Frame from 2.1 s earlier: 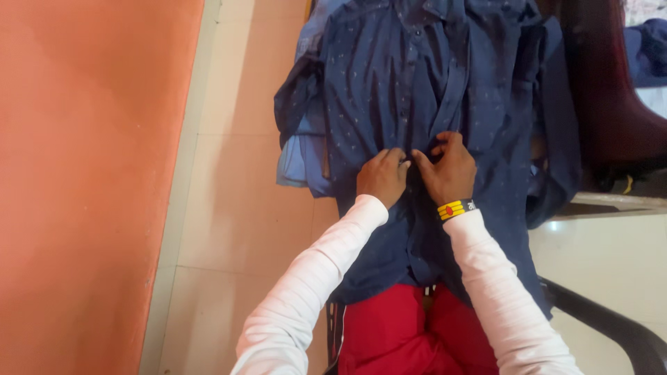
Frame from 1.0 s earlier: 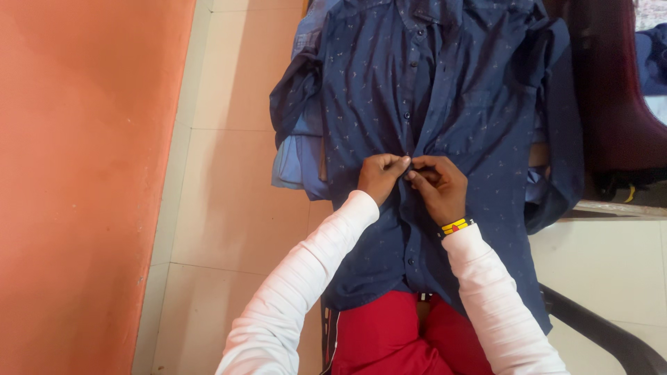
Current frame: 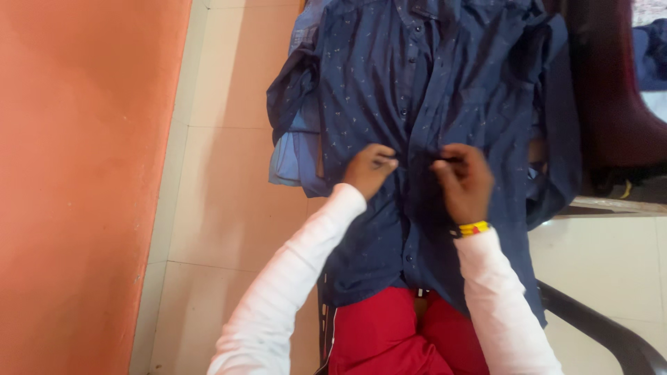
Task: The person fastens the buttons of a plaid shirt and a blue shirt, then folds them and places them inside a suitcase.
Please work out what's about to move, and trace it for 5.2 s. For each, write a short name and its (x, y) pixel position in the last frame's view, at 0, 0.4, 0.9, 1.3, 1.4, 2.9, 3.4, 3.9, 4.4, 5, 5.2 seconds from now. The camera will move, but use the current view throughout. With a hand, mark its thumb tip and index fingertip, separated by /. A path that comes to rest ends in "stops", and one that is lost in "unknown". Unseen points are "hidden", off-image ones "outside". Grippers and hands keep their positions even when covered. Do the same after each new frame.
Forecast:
navy blue patterned button-up shirt: (425, 127) (429, 143) (431, 186) (426, 176) (425, 175) (424, 177) (424, 177) (425, 177) (423, 182) (427, 189) (423, 190)
left hand: (392, 164)/(387, 156) (350, 215)/(332, 199) (328, 291)/(328, 269) (405, 180)/(401, 172) (405, 173)/(398, 166) (411, 170)/(412, 174) (412, 176)/(410, 172) (412, 175)/(410, 174) (412, 196)/(411, 195) (420, 164)/(417, 159) (418, 162)/(413, 164)
right hand: (443, 165)/(451, 153) (522, 222)/(542, 212) (543, 284)/(549, 265) (422, 167)/(438, 167) (415, 166)/(433, 166) (422, 179)/(420, 176) (416, 180)/(422, 173) (419, 181)/(421, 174) (424, 166)/(441, 161) (435, 162)/(441, 161) (432, 165)/(439, 161)

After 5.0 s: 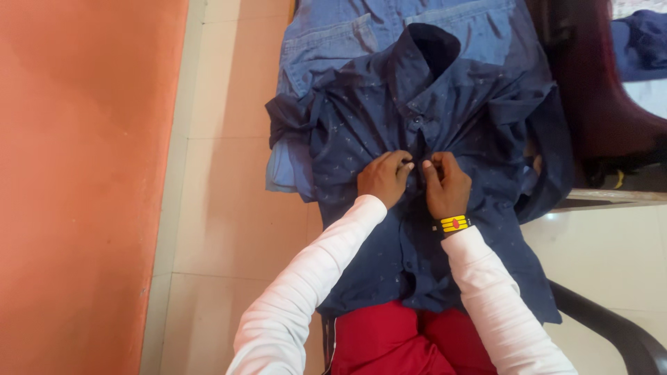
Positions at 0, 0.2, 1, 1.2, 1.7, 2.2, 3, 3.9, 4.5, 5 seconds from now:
right hand: (426, 161)/(432, 160) (423, 164)/(430, 160) (422, 165)/(422, 161) (417, 166)/(420, 162) (412, 169)/(420, 162) (419, 165)/(418, 162) (416, 166)/(421, 163) (417, 165)/(421, 161) (415, 165)/(423, 164) (421, 169)/(422, 164)

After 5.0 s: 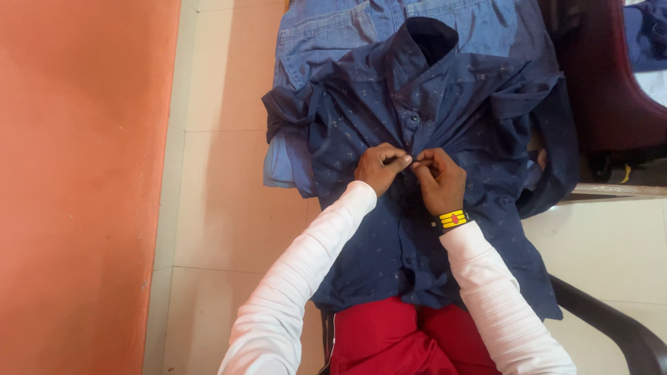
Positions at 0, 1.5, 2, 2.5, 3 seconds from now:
navy blue patterned button-up shirt: (416, 183) (416, 146) (413, 141) stops
left hand: (409, 158)/(408, 160) (412, 103)/(411, 107) (407, 101)/(407, 104) stops
right hand: (419, 163)/(420, 158) (429, 114)/(430, 108) (417, 109)/(422, 104) (420, 111)/(420, 105) (411, 111)/(414, 105)

